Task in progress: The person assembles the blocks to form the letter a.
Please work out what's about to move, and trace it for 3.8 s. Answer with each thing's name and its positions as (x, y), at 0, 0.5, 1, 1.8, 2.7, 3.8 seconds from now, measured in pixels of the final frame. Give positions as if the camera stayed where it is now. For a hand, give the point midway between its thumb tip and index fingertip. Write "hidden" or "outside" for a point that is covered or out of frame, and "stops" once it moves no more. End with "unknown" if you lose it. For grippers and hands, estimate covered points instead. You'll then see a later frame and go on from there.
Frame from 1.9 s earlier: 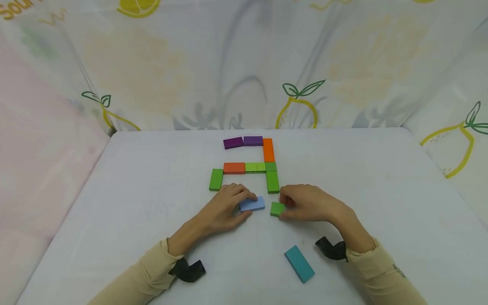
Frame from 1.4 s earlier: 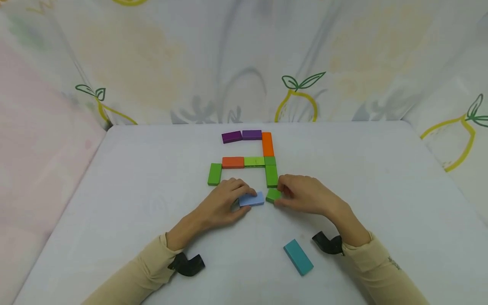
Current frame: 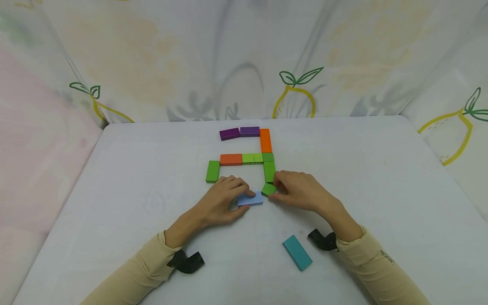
left hand: (247, 203) (247, 203) (248, 200) (212, 190) (213, 182) (208, 170)
right hand: (270, 195) (270, 195) (270, 195) (261, 197) (273, 213) (287, 247)

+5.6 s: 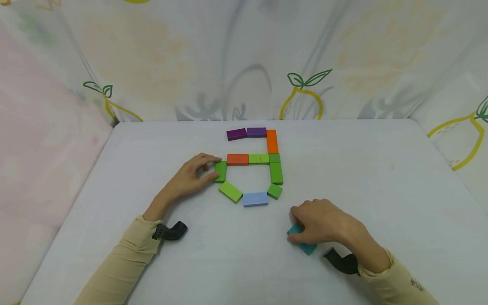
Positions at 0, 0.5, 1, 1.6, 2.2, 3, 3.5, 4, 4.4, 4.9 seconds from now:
teal rectangular block: (302, 239) (301, 231) (301, 222) (296, 218) (298, 208) (297, 205) (294, 203) stops
right hand: (292, 235) (292, 228) (291, 219) (288, 216) (288, 207) (285, 203) (283, 202) stops

